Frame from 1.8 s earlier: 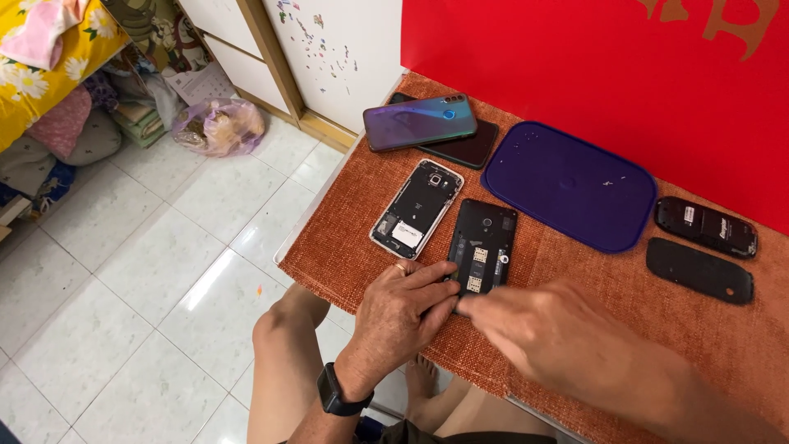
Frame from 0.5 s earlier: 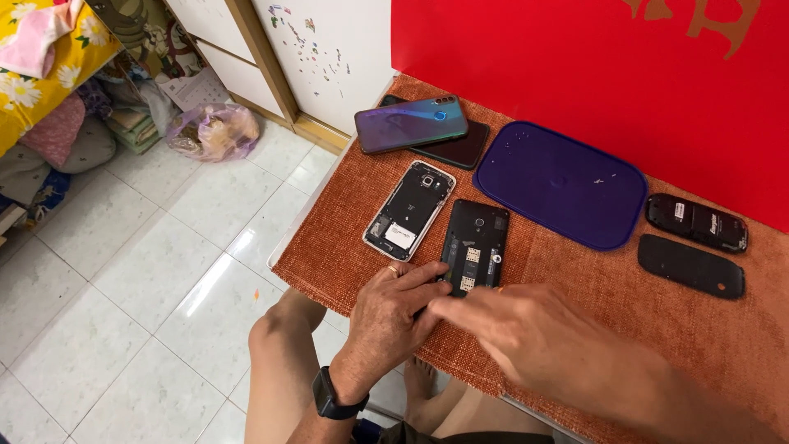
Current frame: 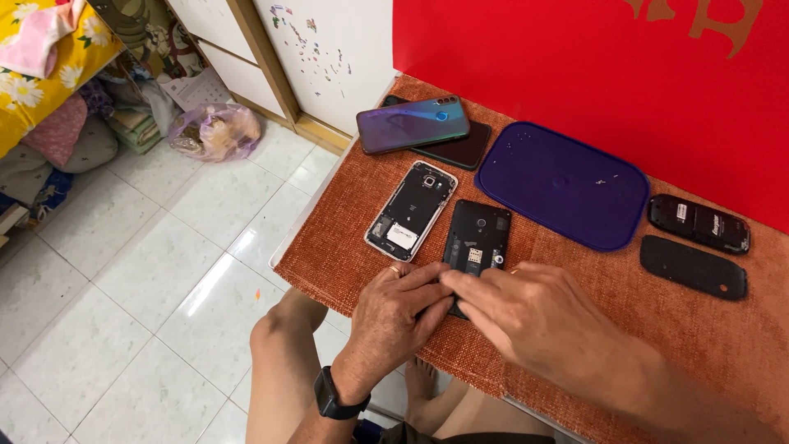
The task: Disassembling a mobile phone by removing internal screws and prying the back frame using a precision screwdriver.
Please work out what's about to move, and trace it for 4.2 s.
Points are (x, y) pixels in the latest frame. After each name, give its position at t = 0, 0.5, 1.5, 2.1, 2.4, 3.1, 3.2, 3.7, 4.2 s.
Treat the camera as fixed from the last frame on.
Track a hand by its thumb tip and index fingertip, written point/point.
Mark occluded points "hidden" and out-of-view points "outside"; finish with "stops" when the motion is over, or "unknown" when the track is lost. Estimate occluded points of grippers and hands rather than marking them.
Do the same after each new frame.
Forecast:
right hand: (478, 305)/(448, 275) (479, 322)/(436, 294) (483, 324)/(443, 296) (486, 324)/(436, 289) (467, 316)/(437, 291) (491, 333)/(443, 308) (482, 320)/(451, 295) (485, 320)/(447, 294) (487, 342)/(436, 319)

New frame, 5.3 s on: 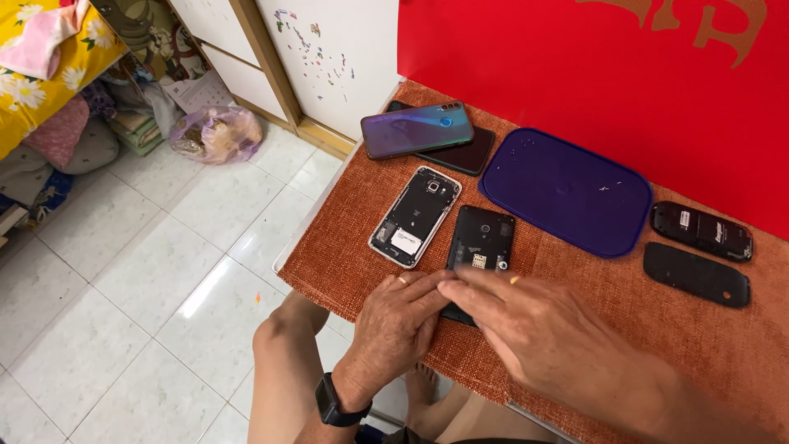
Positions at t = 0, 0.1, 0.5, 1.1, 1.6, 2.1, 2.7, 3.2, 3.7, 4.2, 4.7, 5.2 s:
left hand: (438, 304)/(459, 291) (439, 304)/(462, 289) (434, 302)/(464, 282) (434, 303)/(457, 280) (433, 305)/(451, 287) (441, 309)/(453, 300) (431, 310)/(457, 301) (450, 305)/(430, 306) (455, 309)/(443, 311) (451, 305)/(472, 293) (436, 306)/(458, 299) (436, 301)/(470, 294)
right hand: (491, 326)/(450, 282) (495, 332)/(453, 288) (482, 334)/(448, 305) (475, 332)/(442, 307) (480, 319)/(446, 295) (490, 336)/(434, 303) (485, 318)/(456, 293) (494, 342)/(439, 314) (494, 333)/(455, 303) (498, 339)/(455, 301) (501, 325)/(457, 295) (503, 330)/(448, 291)

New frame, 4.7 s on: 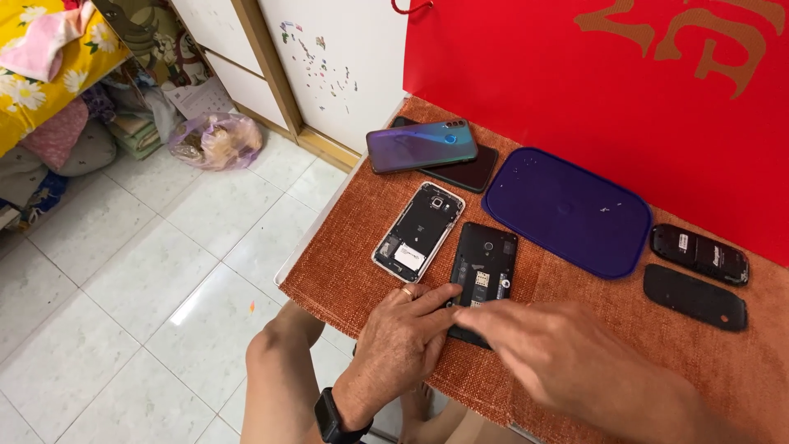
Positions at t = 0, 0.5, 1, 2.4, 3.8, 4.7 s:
left hand: (439, 325)/(461, 318) (439, 319)/(474, 314) (439, 322)/(468, 319) (459, 328)/(470, 308) (443, 317)/(465, 311) (440, 322)/(459, 312)
right hand: (505, 347)/(461, 315) (507, 352)/(453, 311) (500, 350)/(450, 313) (510, 359)/(457, 324) (500, 348)/(444, 321) (487, 338)/(454, 310)

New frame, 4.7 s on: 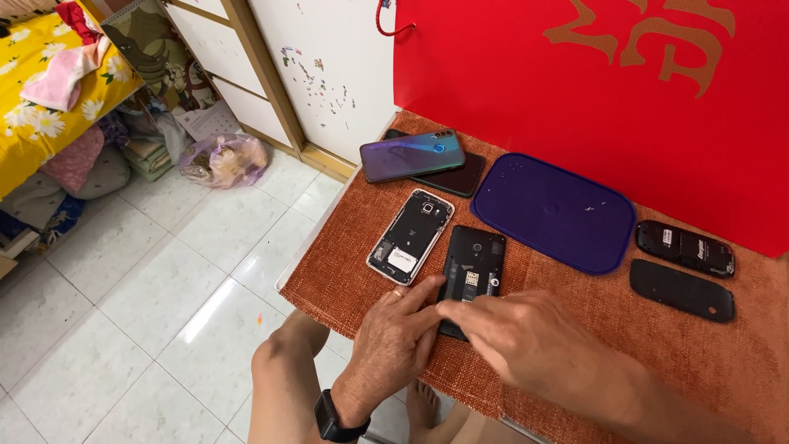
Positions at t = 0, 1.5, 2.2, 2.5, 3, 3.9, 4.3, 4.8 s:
right hand: (476, 333)/(444, 307) (486, 355)/(435, 331) (490, 349)/(438, 320) (491, 356)/(442, 317) (471, 374)/(436, 338) (474, 367)/(449, 340) (493, 336)/(463, 319) (482, 329)/(456, 302)

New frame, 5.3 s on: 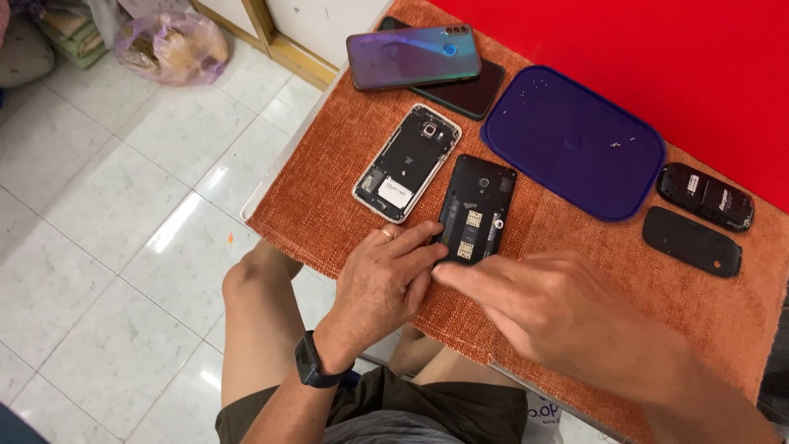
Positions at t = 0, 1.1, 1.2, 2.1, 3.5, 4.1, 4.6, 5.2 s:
right hand: (489, 294)/(449, 261) (490, 307)/(438, 273) (480, 290)/(453, 257) (490, 293)/(483, 287) (481, 296)/(440, 265) (480, 290)/(443, 258) (482, 296)/(438, 262) (484, 284)/(450, 256)

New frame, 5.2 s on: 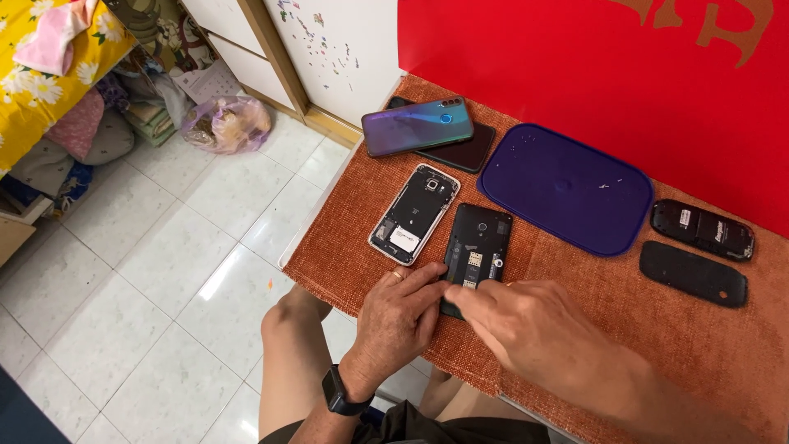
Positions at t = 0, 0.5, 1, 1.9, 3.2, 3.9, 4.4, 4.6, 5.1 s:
left hand: (437, 299)/(447, 288) (435, 300)/(450, 287) (437, 298)/(457, 288) (443, 299)/(463, 275) (439, 300)/(446, 286) stops
right hand: (480, 317)/(447, 292) (479, 342)/(437, 323) (476, 325)/(444, 291) (477, 335)/(430, 300) (478, 323)/(448, 296) (479, 324)/(453, 298) (483, 350)/(433, 330) (480, 318)/(451, 293) (486, 325)/(436, 293)

